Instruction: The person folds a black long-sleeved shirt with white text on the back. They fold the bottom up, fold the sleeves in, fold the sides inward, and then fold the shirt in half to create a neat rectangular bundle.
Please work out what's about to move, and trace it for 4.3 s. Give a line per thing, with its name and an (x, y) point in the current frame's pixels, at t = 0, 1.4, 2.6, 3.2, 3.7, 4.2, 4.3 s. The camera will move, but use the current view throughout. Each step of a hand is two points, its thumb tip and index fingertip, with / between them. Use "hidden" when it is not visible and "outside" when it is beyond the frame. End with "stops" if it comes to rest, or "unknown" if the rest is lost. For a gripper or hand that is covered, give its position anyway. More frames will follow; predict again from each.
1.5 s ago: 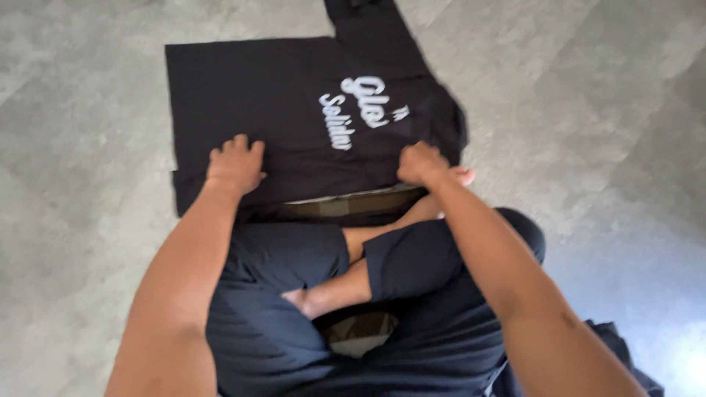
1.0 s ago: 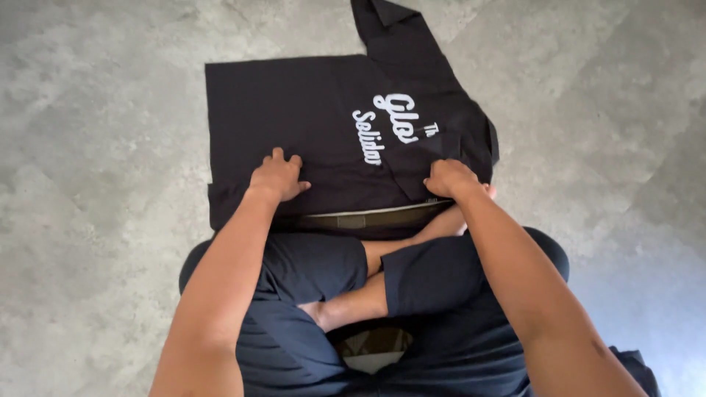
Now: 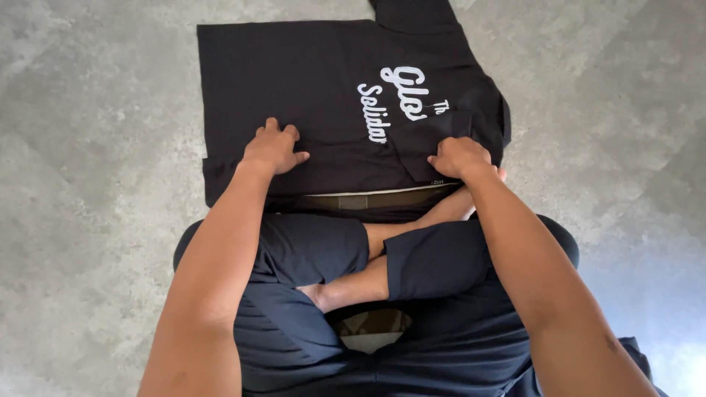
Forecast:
black shirt with white lettering: (355, 110) (349, 107) (340, 106) (344, 106) (352, 116) stops
left hand: (305, 154)/(292, 138) (245, 74)/(230, 55) (219, 43)/(218, 37) (213, 45)/(213, 38) (217, 83)/(216, 75) (223, 101)/(225, 96) (224, 104)/(226, 101)
right hand: (429, 158)/(440, 161) (461, 61)/(466, 50) outside outside (482, 75)/(478, 70) (460, 102)/(458, 97) (460, 105)/(458, 100)

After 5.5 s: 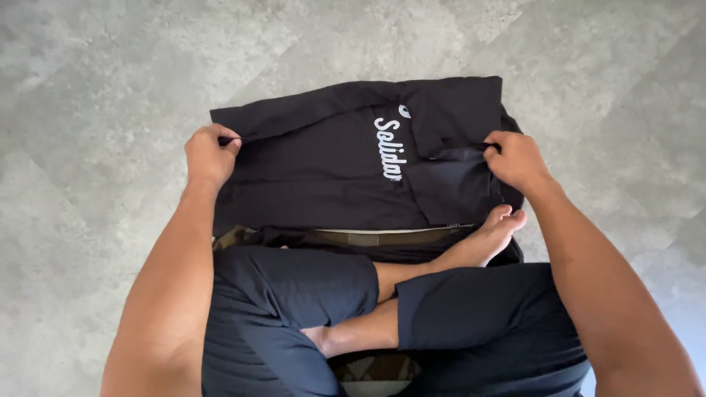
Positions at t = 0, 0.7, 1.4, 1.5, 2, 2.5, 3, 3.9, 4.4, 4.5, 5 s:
left hand: (235, 142)/(236, 139) (228, 141)/(229, 138) (230, 144)/(230, 141) (228, 144)/(231, 142) (230, 142)/(231, 139) (228, 131)/(227, 134) (223, 130)/(200, 123) (223, 121)/(216, 100) (225, 129)/(218, 105) (224, 124)/(217, 104) (223, 132)/(218, 109)
right hand: (489, 148)/(484, 140) (489, 151)/(487, 150) (481, 151)/(486, 161) (480, 149)/(490, 168) (480, 152)/(486, 161) (495, 165)/(498, 150) (487, 115)/(492, 92) (488, 145)/(483, 125) (493, 133)/(485, 125) (498, 113)/(493, 106) (487, 132)/(482, 114)

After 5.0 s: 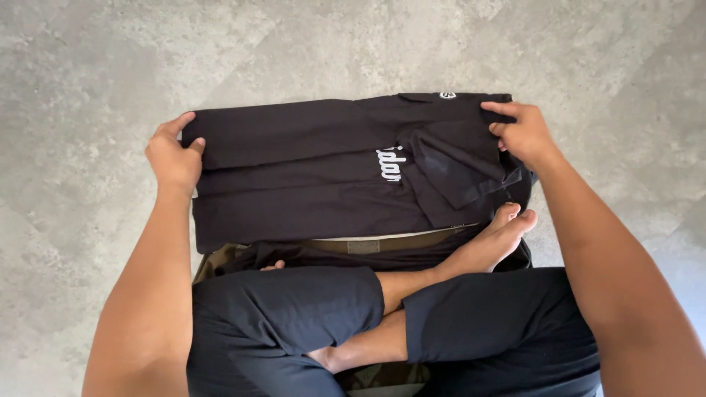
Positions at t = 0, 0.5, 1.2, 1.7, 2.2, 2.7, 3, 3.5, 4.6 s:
black shirt with white lettering: (357, 169) (359, 168) (358, 168) (362, 169) (359, 168) (366, 173) (367, 175) (372, 176) (363, 176)
left hand: (200, 141)/(192, 116) (202, 137)/(192, 115) (301, 150)/(290, 110) (269, 144)/(240, 108) (270, 147)/(243, 106) (312, 164)/(314, 140) (333, 173)/(336, 158) (431, 159)/(412, 162) (427, 192)/(431, 176)
right hand: (492, 125)/(486, 104) (495, 110)/(493, 105) (413, 145)/(416, 108) (449, 132)/(461, 99) (439, 138)/(430, 137) (475, 194)/(478, 129) (495, 180)/(502, 129) (512, 164)/(504, 141) (499, 155)/(488, 142)

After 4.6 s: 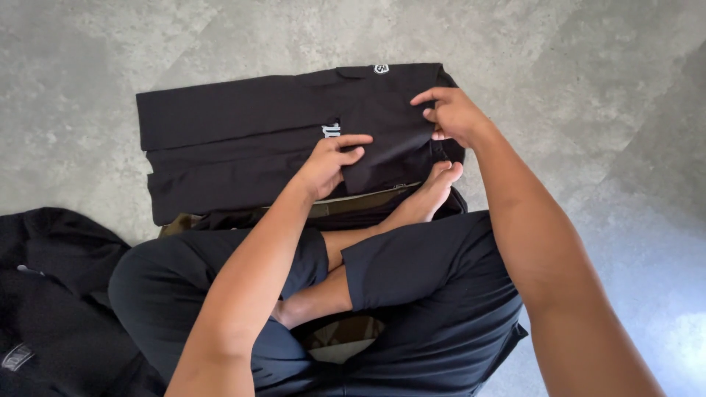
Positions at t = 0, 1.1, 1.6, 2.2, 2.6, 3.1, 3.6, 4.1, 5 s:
left hand: (362, 150)/(366, 135) (340, 186)/(355, 162) (353, 149)/(360, 147) (333, 142)/(343, 134) (345, 128)/(347, 131) (343, 114)/(337, 102) (348, 110)/(349, 96) (352, 123)/(354, 108) (272, 133)/(278, 123)
right hand: (426, 112)/(415, 101) (433, 149)/(425, 102) (418, 175)/(407, 130) (389, 170)/(373, 131) (396, 153)/(390, 126) (401, 141)/(394, 122) (426, 108)/(428, 98) (423, 111)/(424, 102) (374, 139)/(362, 102)

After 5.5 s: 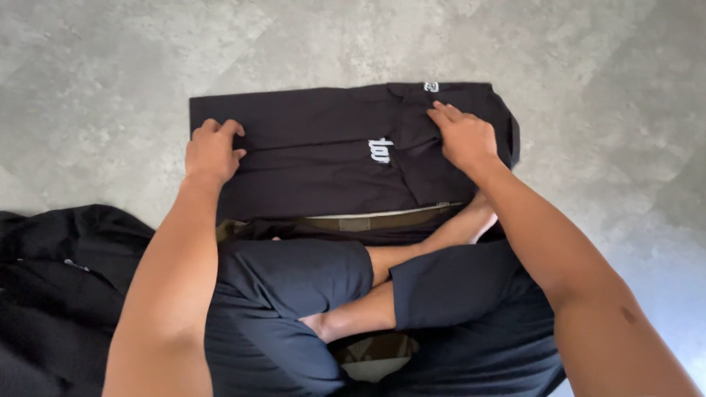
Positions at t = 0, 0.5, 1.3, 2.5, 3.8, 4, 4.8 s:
black shirt with white lettering: (353, 152) (353, 149) (356, 146) (382, 138) (414, 146) (416, 145) (446, 136)
left hand: (241, 153)/(237, 136) (227, 142)/(226, 141) (280, 132)/(247, 100) (293, 125)/(253, 99) (280, 154)/(254, 142) (270, 154)/(262, 151) (313, 141)/(296, 149)
right hand: (452, 138)/(432, 114) (468, 133)/(439, 113) (425, 134)/(439, 91) (418, 117)/(443, 79) (423, 147)/(434, 116) (379, 164)/(393, 130) (353, 171)/(360, 133)

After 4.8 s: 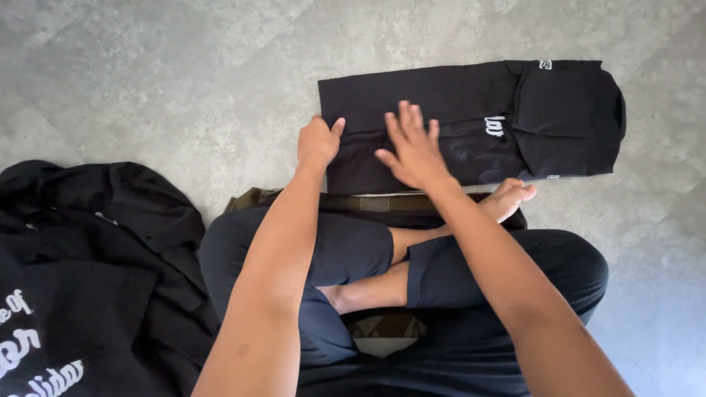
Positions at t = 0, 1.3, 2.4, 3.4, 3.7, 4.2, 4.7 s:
black shirt with white lettering: (472, 126) (486, 125) (491, 123) (490, 118) (488, 114) stops
left hand: (341, 120)/(323, 127) (385, 117)/(380, 112) (372, 122)/(363, 113) (380, 130)/(376, 93) (382, 117)/(370, 83) (373, 107)/(356, 92) (378, 108)/(369, 109)
right hand: (378, 152)/(389, 116) (395, 128)/(395, 127) (406, 125)/(410, 128) (364, 155)/(382, 113) (362, 145)/(387, 111) (401, 116)/(414, 90) (417, 114)/(417, 103)

